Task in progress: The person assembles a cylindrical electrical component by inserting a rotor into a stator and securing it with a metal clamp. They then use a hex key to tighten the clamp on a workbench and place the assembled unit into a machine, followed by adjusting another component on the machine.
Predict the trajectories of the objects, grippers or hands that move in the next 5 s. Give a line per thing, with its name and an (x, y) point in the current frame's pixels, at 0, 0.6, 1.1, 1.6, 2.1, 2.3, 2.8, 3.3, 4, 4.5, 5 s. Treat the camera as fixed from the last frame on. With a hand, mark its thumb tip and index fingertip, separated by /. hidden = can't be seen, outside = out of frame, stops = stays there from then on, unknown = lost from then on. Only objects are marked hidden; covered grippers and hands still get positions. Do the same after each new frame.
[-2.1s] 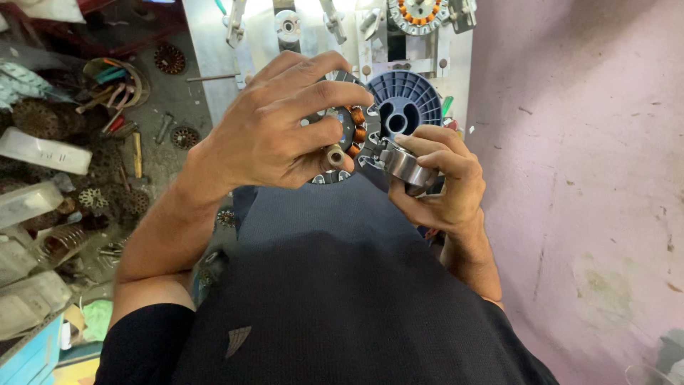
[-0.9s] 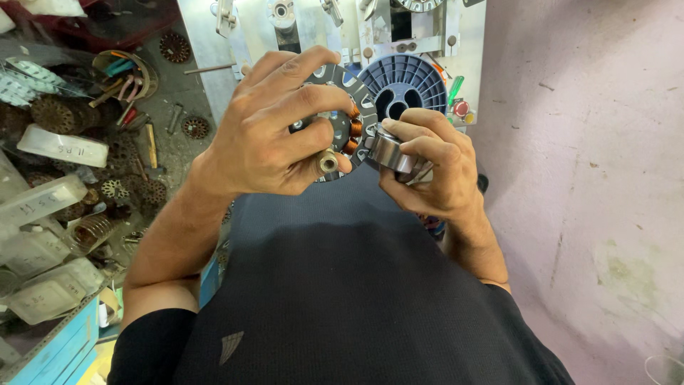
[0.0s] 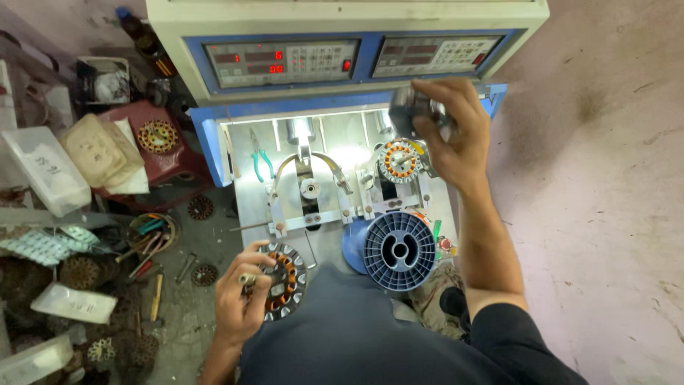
copper-wound stator with shaft: (276, 281) (235, 247) (237, 240) (231, 239) (233, 229) (236, 236) (279, 258) (299, 270) (315, 270) (329, 256) (350, 233)
round steel clamp head: (415, 112) outside outside outside outside outside hidden hidden hidden hidden hidden
round steel clamp head: hidden hidden hidden hidden hidden (354, 123) (371, 254) (375, 284) (380, 283) (378, 259) (390, 250)
left hand: (270, 273)/(260, 279) (222, 239)/(221, 247) (225, 230)/(224, 243) (216, 230)/(218, 242) (218, 214)/(219, 228) (221, 222)/(221, 231) (282, 268)/(258, 263) (330, 312)/(284, 287) (352, 315)/(308, 290) (348, 221)/(332, 216) (366, 200)/(353, 208)
right hand: (418, 122)/(420, 88) outside unknown

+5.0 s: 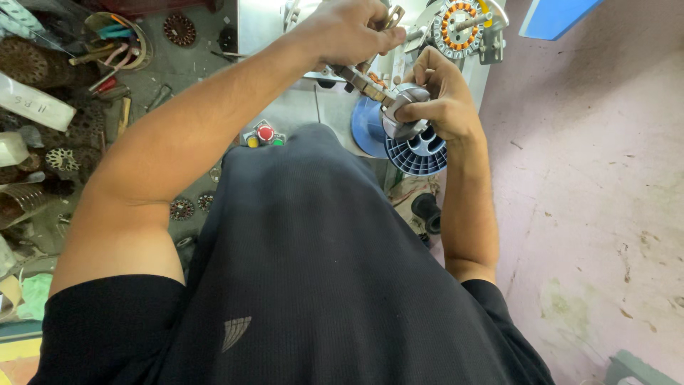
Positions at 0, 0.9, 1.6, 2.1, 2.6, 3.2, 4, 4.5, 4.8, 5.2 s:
copper-wound stator with shaft: (366, 77) (415, 105) (420, 99) (424, 110) (438, 112) (420, 117) stops
round steel clamp head: (406, 111) (450, 177) (477, 178) (482, 176) (494, 184) (418, 224) (198, 114) (173, 101) (171, 90) (155, 72)
copper-wound stator with blue insulation: (207, 201) (207, 201) (207, 201) (207, 201) (207, 201) (207, 201) (207, 201) (207, 201) (207, 201) (167, 150)
left hand: (403, 35)/(379, 45) (436, 96)/(420, 83) (441, 101)/(425, 92) (441, 113)/(426, 101) (443, 77)/(438, 85) (415, 153)/(405, 135) (187, 114)/(186, 100) (157, 123)/(153, 124) (118, 154)/(112, 157) unknown
right hand: (402, 115)/(426, 80) (456, 189)/(492, 164) (481, 194)/(510, 170) (476, 193)/(513, 161) (493, 198)/(520, 165) (419, 242)/(421, 202) (191, 106)/(190, 90) (170, 108)/(163, 93) (169, 96)/(164, 80) (154, 79)/(147, 67)

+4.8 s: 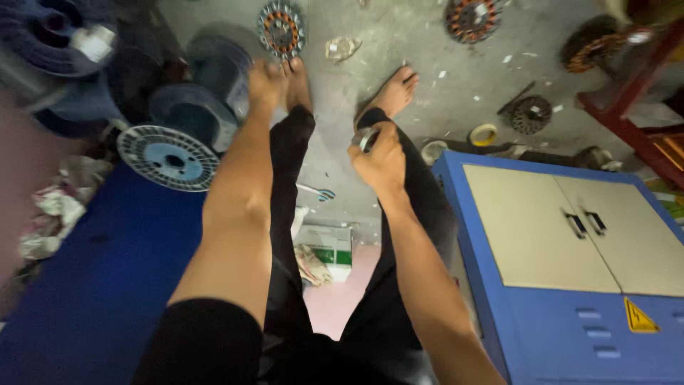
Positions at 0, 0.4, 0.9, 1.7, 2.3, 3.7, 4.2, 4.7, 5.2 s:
round steel clamp head: (367, 140) (379, 141) (382, 139) (384, 117) (385, 120) (413, 239) (539, 289) (594, 241) (594, 236)
copper-wound stator with blue insulation: (281, 30) (293, 48) (322, 90) (337, 67) (327, 71) (316, 197) (316, 197) hidden hidden
long hex key: outside outside outside outside outside outside outside (619, 369) outside
right hand: (356, 143)/(377, 124) (366, 131)/(381, 110) (372, 135)/(379, 103) (373, 108)/(374, 78) (370, 113)/(370, 86) (415, 328)/(446, 286) outside (604, 365)/(615, 359) outside

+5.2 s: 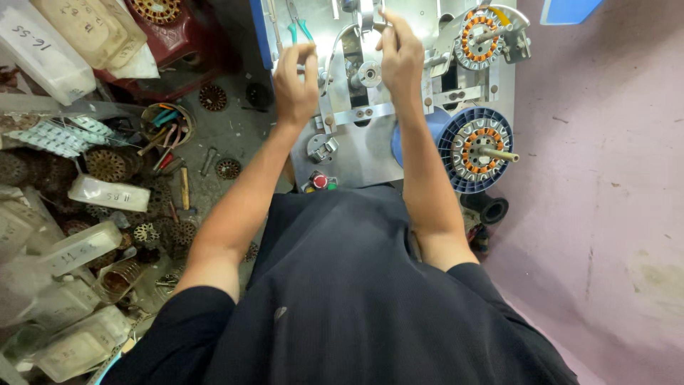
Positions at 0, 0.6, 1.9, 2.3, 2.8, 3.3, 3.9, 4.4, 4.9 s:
long hex key: (381, 26) hidden hidden hidden hidden hidden hidden hidden (285, 119)
left hand: (312, 63)/(313, 53) outside outside outside outside outside outside outside (281, 115)/(282, 112)
right hand: (387, 35)/(382, 16) outside outside outside outside outside outside outside (282, 118)/(284, 110)

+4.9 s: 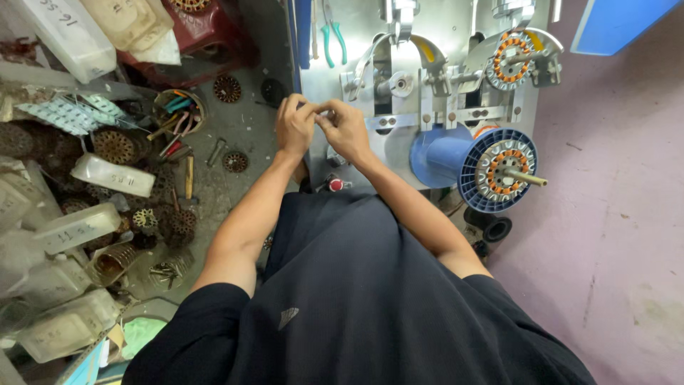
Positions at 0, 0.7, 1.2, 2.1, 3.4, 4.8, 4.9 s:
round steel clamp head: (402, 15) (402, 15) (402, 15) (402, 15) (395, 5) (397, 189) (396, 186)
long hex key: (324, 113) (333, 106) (449, 43) hidden hidden hidden hidden
left hand: (314, 109)/(316, 106) (318, 107)/(310, 97) (323, 104)/(319, 100) (355, 34)/(353, 21) outside (386, 165)/(399, 187) (385, 163)/(400, 183)
right hand: (318, 112)/(321, 105) (326, 115)/(323, 106) (423, 54)/(421, 54) unknown

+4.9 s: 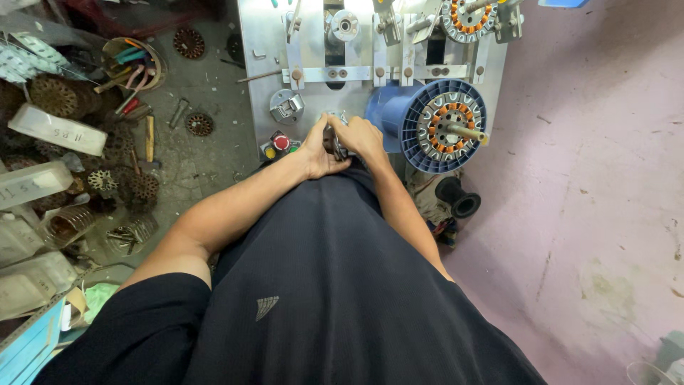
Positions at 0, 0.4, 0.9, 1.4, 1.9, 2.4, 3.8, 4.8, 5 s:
round steel clamp head: (336, 137) (329, 117) (337, 115) (338, 104) (336, 106) (338, 106) (337, 109) (334, 102) (334, 102)
long hex key: hidden (362, 122) (349, 114) (347, 108) (352, 120) (351, 110) (347, 110) (356, 116) (350, 120)
left hand: (326, 113)/(347, 137) (313, 98)/(337, 130) (348, 130)/(332, 93) (342, 123)/(342, 84) (339, 123)/(345, 85) (345, 120)/(337, 85) (344, 122)/(340, 89) (350, 117)/(319, 118) (335, 125)/(316, 104)
right hand: (333, 118)/(351, 132) (363, 123)/(357, 117) (352, 120)/(349, 106) (344, 120)/(347, 106) (353, 122)/(352, 110) (352, 117)/(350, 102) (354, 122)/(344, 105) (361, 121)/(358, 106) (354, 128)/(350, 111)

